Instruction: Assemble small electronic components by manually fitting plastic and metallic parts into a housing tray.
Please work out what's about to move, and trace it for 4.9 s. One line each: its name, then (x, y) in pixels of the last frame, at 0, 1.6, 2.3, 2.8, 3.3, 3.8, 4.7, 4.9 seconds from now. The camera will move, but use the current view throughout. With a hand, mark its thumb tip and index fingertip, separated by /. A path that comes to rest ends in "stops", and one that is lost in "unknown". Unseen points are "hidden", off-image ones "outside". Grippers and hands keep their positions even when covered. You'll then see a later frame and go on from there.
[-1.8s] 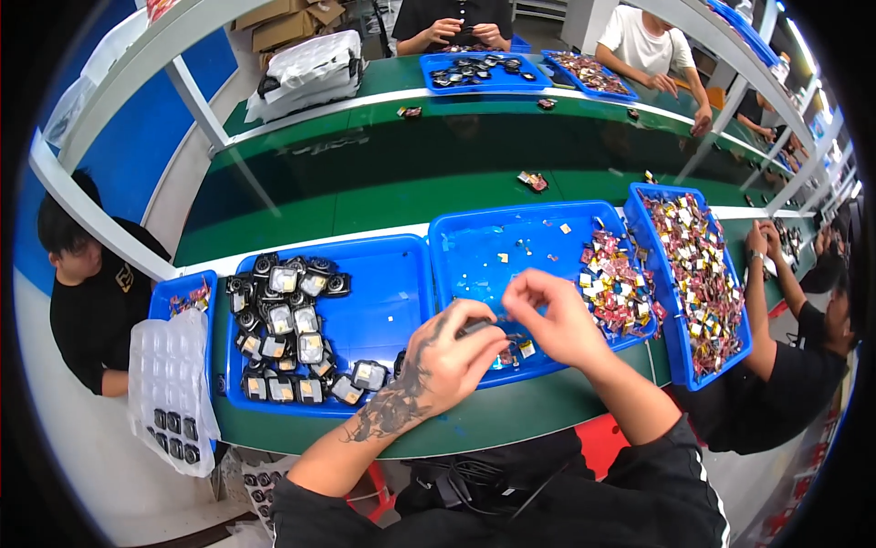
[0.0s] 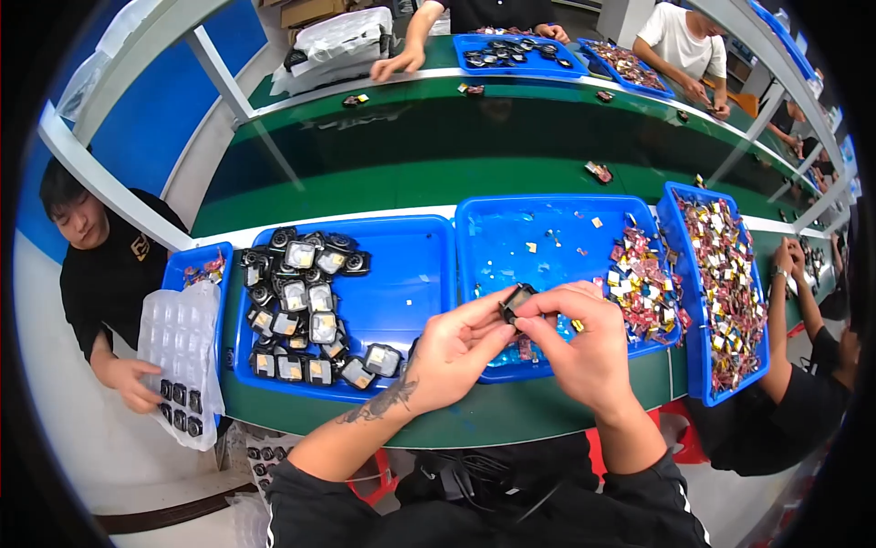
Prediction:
black watch housing: (517, 303) (520, 319) (522, 321) (500, 313) (464, 298) (507, 166) (573, 179) (573, 179)
black watch housing: hidden hidden hidden hidden hidden hidden (464, 286) (495, 302)
red circuit board with battery: (527, 342) (540, 350) (536, 325) (517, 313) (471, 295) (496, 164) (573, 173) (573, 173)
left hand: (507, 332)/(517, 288) (501, 334)/(523, 312) (511, 337)/(518, 309) (512, 330)/(501, 260) (504, 310)/(501, 260) (347, 267)/(327, 242) (482, 296)/(491, 267) (520, 346)/(524, 324)
right hand: (522, 320)/(524, 314) (544, 328)/(539, 325) (529, 328)/(546, 311) (528, 325)/(554, 303) (517, 302)/(535, 278) (503, 178)/(520, 156) (525, 333)/(526, 319) (530, 324)/(535, 314)

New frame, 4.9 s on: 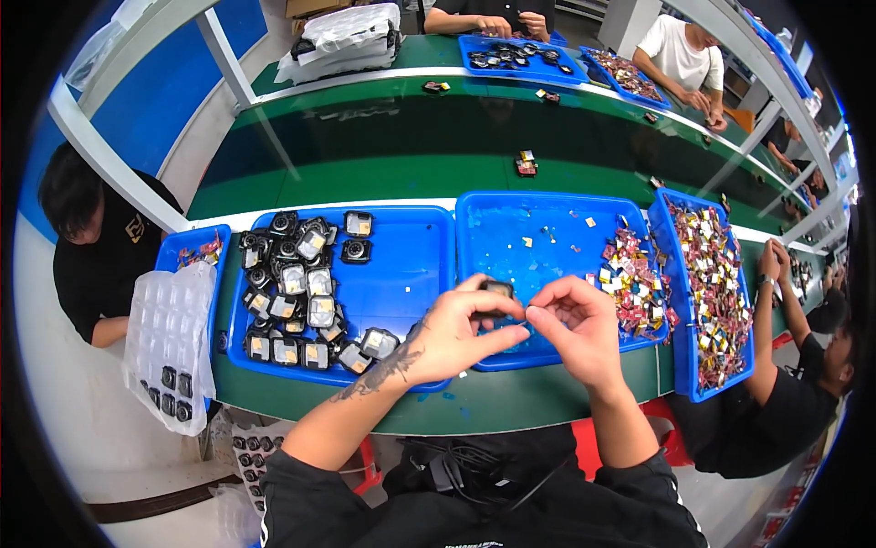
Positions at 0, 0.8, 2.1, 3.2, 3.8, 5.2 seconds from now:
black watch housing: (495, 292) (491, 285) (522, 281) (468, 325) (531, 297) (508, 188)
red circuit board with battery: (526, 316) (519, 292) (523, 310) (497, 354) (552, 308) (502, 179)
left hand: (518, 335)/(522, 314) (507, 309)/(509, 305) (507, 317)/(522, 275) (534, 326)/(552, 296) (520, 332)/(528, 314) (400, 249)/(391, 229)
right hand: (528, 314)/(533, 304) (543, 310)/(539, 297) (520, 310)/(522, 303) (566, 319)/(567, 312) (545, 320)/(544, 310) (525, 203)/(532, 177)

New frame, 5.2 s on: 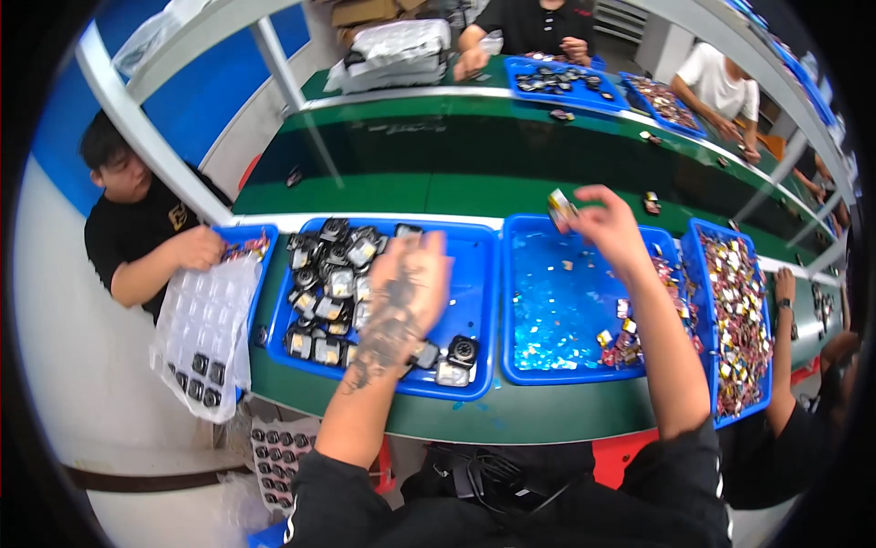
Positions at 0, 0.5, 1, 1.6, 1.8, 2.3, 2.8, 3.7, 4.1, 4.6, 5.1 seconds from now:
black watch housing: (564, 215) (629, 208) stops
black watch housing: (408, 234) (398, 219) (546, 283) (557, 319) (551, 322) (550, 310) (540, 310) (564, 303) (569, 307) (574, 312) (576, 314)
red circuit board with battery: (560, 207) (626, 203) stops
red circuit board with battery: hidden hidden (635, 304) (577, 340) (575, 347) (567, 342) (559, 328) (559, 342) (565, 348) stops
left hand: (450, 263)/(442, 242) (401, 236)/(403, 223) (539, 275)/(542, 267) (562, 346)/(585, 325) (559, 350)/(574, 333) (564, 353)/(563, 342) (561, 340)/(559, 335) (551, 327)/(562, 283) (556, 333)/(570, 290) (558, 340)/(571, 296) (557, 339)/(569, 298)
right hand: (570, 227)/(578, 203) (605, 195)/(610, 179) (626, 314)/(634, 302) (573, 328)/(572, 318) (569, 326)/(564, 322) (576, 340)/(580, 332) (601, 318)/(604, 303) (566, 325)/(568, 310) (570, 323)/(574, 317) (569, 328)/(575, 322) (571, 322)/(598, 326)

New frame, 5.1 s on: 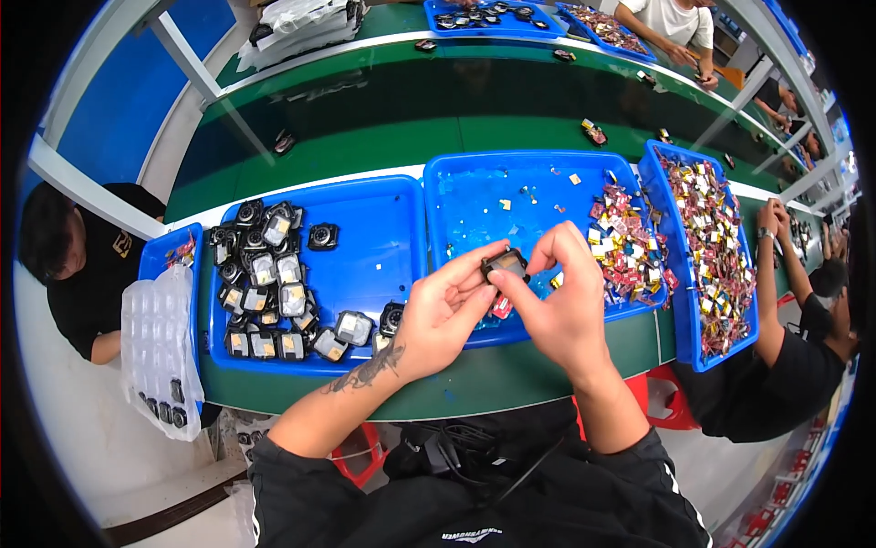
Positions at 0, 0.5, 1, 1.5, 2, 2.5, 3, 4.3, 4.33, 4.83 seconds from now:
black watch housing: (504, 266) (499, 254) (492, 274) (497, 281) (500, 272) (503, 265) (498, 275) (492, 117) stops
black watch housing: (323, 236) (323, 236) (323, 236) (323, 236) (323, 236) (323, 236) (323, 236) (375, 219) (380, 223) (444, 254)
red circuit board with battery: (502, 306) (516, 291) (523, 300) (524, 298) (518, 289) (507, 292) (508, 303) (496, 121) stops
left hand: (496, 294)/(504, 244) (483, 288)/(509, 247) (499, 303)/(512, 285) (507, 309)/(513, 294) (497, 297)/(517, 258) (500, 305)/(519, 262) (501, 299)/(503, 246) (367, 220)/(381, 189) (377, 218)/(397, 186) (445, 253)/(450, 226)
right hand: (510, 272)/(542, 273) (522, 294)/(536, 266) (538, 304)/(536, 285) (533, 296)/(535, 290) (534, 287)/(553, 253) (519, 286)/(550, 262) (517, 287)/(549, 256) (575, 160)/(574, 155) (584, 180)/(581, 177) (585, 290)/(601, 273)

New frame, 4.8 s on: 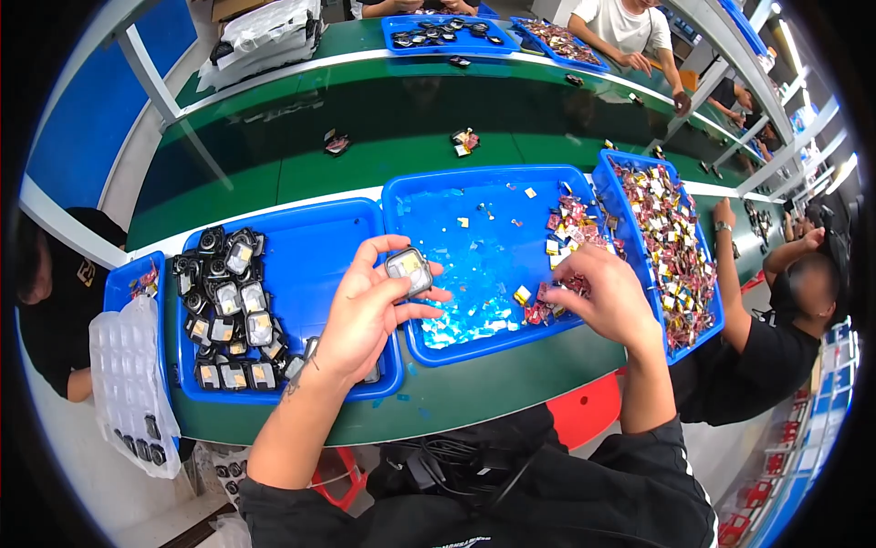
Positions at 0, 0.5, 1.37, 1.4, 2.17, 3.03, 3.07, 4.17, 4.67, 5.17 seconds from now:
black watch housing: (408, 273) (409, 271) (426, 290) (426, 289) (444, 296) (425, 294) (427, 294) (441, 271) (451, 276) (442, 264)
red circuit board with battery: (547, 292) (552, 286) (475, 322) (473, 325) (467, 339) (465, 317) (468, 315) (456, 314) (473, 302) (463, 292)
left hand: (409, 272)/(412, 245) (419, 277)/(419, 234) (474, 315)/(475, 306) (473, 316)/(473, 306) (476, 328)/(469, 314) (462, 305)/(464, 288) (460, 303)/(464, 281) (449, 295)/(460, 250) (454, 303)/(467, 261) (440, 287)/(445, 234)
right hand: (549, 298)/(563, 280) (560, 298)/(562, 283) (495, 313)/(496, 293) (496, 309)/(497, 289) (487, 314)/(487, 313) (474, 298)/(469, 282) (479, 291)/(475, 276) (462, 288)/(462, 278) (465, 290)/(479, 287) (478, 305)/(483, 290)

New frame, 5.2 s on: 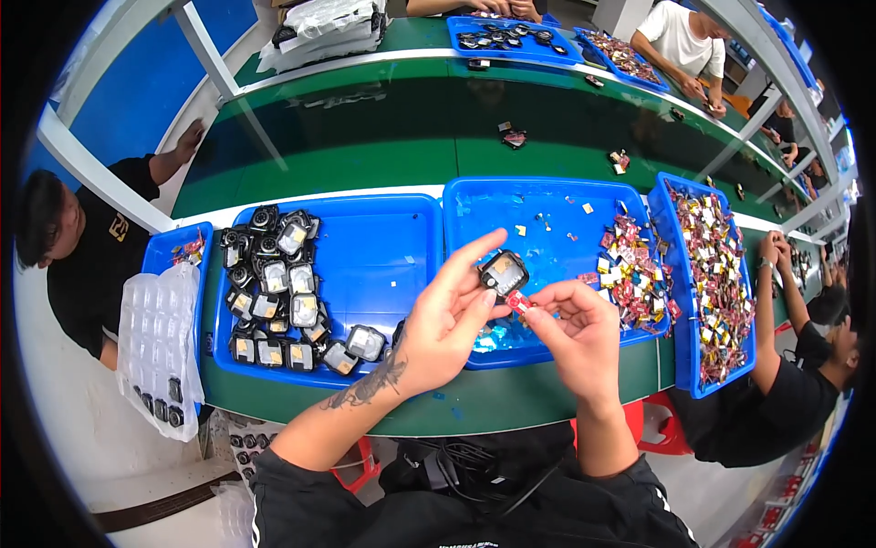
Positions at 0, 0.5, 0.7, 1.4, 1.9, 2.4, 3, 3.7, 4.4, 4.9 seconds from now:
black watch housing: (504, 273) (513, 307) (511, 318) (518, 312) (518, 307) (505, 164) (530, 146) stops
black watch housing: (364, 342) (364, 342) (364, 342) (364, 342) (364, 342) (390, 300) (422, 249) (474, 272) (472, 276) (496, 289)
red circuit board with battery: (517, 301) (529, 331) (527, 332) (536, 315) (531, 325) (506, 163) (531, 146) stops
red circuit board with battery: hidden hidden hidden hidden hidden hidden hidden (633, 245) (518, 289) (535, 325)
left hand: (491, 293)/(502, 242) (502, 333)/(519, 319) (505, 338)/(514, 328) (516, 336)/(530, 297) (518, 331)/(529, 280) (378, 323)/(376, 293) (437, 253)/(436, 241) (479, 282)/(488, 252) (504, 298)/(508, 294) (521, 338)/(522, 320)
right hand: (525, 316)/(532, 302) (535, 319)/(539, 316) (533, 322)/(535, 318) (532, 318)/(557, 303) (525, 317)/(551, 297) (516, 170)/(522, 150) (459, 231)/(459, 231) (633, 250)/(638, 249) (545, 302)/(543, 288) (536, 314)/(541, 305)

